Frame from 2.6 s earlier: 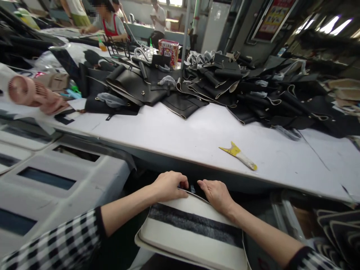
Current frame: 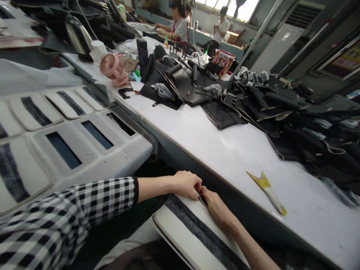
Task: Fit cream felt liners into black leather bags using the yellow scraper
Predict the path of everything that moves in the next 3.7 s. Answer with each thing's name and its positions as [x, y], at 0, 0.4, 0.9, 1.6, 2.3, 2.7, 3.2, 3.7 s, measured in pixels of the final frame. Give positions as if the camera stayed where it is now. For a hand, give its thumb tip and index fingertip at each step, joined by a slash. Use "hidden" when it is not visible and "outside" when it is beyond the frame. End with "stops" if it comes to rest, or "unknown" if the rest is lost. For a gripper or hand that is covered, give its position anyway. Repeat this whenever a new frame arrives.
black leather bag with cream striped liner: [197, 233] [196, 232] [194, 230] [190, 224] [195, 231] [204, 237] [207, 232] [208, 231]
left hand: [198, 200]/[198, 193] [198, 201]/[196, 194] [194, 204]/[196, 195] [186, 194]/[190, 188] [189, 196]/[191, 190] [191, 194]/[190, 189] [198, 195]/[193, 192] [208, 203]/[203, 200]
right hand: [203, 187]/[193, 195] [199, 190]/[199, 208] [196, 192]/[195, 203] [194, 188]/[188, 193] [187, 185]/[182, 188] [202, 198]/[195, 189] [225, 217]/[216, 207] [212, 203]/[204, 195]

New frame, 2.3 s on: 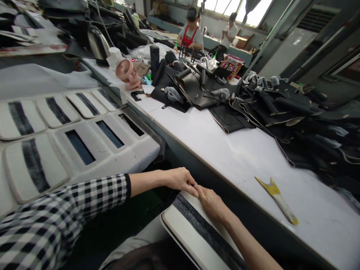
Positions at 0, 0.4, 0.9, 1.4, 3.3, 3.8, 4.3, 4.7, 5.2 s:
black leather bag with cream striped liner: [202, 232] [212, 239] [214, 235] [215, 233] [212, 237] [213, 236] [203, 233] [213, 243] [214, 242]
left hand: [198, 196]/[199, 192] [199, 195]/[198, 190] [206, 197]/[201, 193] [216, 205]/[210, 203] outside outside outside outside outside
right hand: [195, 186]/[189, 189] [210, 200]/[202, 191] [233, 221]/[223, 210] [220, 206]/[211, 197] unknown

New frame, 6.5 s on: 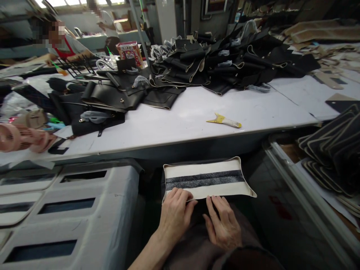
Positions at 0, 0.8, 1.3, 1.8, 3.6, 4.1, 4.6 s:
black leather bag with cream striped liner: [205, 182] [205, 182] [202, 182] [206, 179] [221, 183] stops
yellow scraper with white-wrapped handle: [224, 121] [224, 121] [224, 121] [224, 121] hidden hidden [267, 191]
left hand: [193, 200]/[192, 204] [170, 204]/[168, 206] [175, 194]/[179, 178] [187, 200]/[200, 169] [288, 196]/[261, 194] [287, 197]/[260, 194] [258, 196]/[256, 198]
right hand: [207, 214]/[208, 199] [185, 217]/[180, 204] [187, 215]/[183, 200] [217, 190]/[210, 180] unknown

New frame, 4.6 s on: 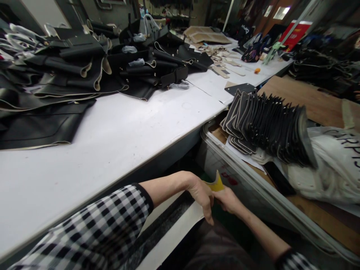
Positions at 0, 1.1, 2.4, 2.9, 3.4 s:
black leather bag with cream striped liner: [169, 229] [166, 225] [165, 219] [164, 240] [157, 269]
yellow scraper with white-wrapped handle: [217, 185] [216, 229] [198, 222] [193, 230] [188, 239]
left hand: [210, 224]/[210, 217] [207, 214]/[212, 205] [202, 203]/[211, 204] [201, 218]/[199, 206] [206, 226]/[203, 204]
right hand: [214, 191]/[215, 192] [212, 212]/[215, 229] [197, 208]/[195, 224] unknown

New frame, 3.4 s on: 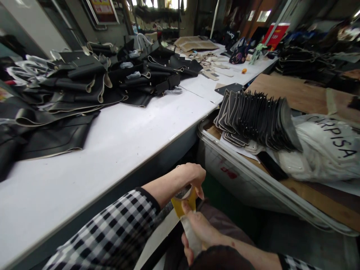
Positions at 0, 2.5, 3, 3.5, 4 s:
black leather bag with cream striped liner: [163, 238] [166, 203] [164, 204] [159, 210] [161, 211]
yellow scraper with white-wrapped handle: [187, 216] hidden hidden hidden [192, 160]
left hand: [202, 203]/[199, 188] [171, 168]/[174, 180] [173, 168]/[176, 178] [173, 170]/[174, 180] [177, 171]/[171, 162]

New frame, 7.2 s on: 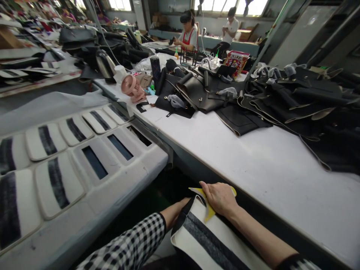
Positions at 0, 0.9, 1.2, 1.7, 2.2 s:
black leather bag with cream striped liner: [211, 244] [206, 236] [208, 237] [211, 244] [210, 246]
yellow scraper with white-wrapped handle: [210, 202] [202, 195] [204, 195] [207, 200] [209, 210]
left hand: [200, 195]/[203, 206] [188, 183]/[189, 184] [198, 208]/[197, 195] [196, 205]/[193, 211] [192, 188]/[202, 199]
right hand: [202, 183]/[209, 196] [188, 184]/[198, 190] [187, 184]/[198, 191] [189, 188]/[201, 195] [196, 192]/[206, 204]

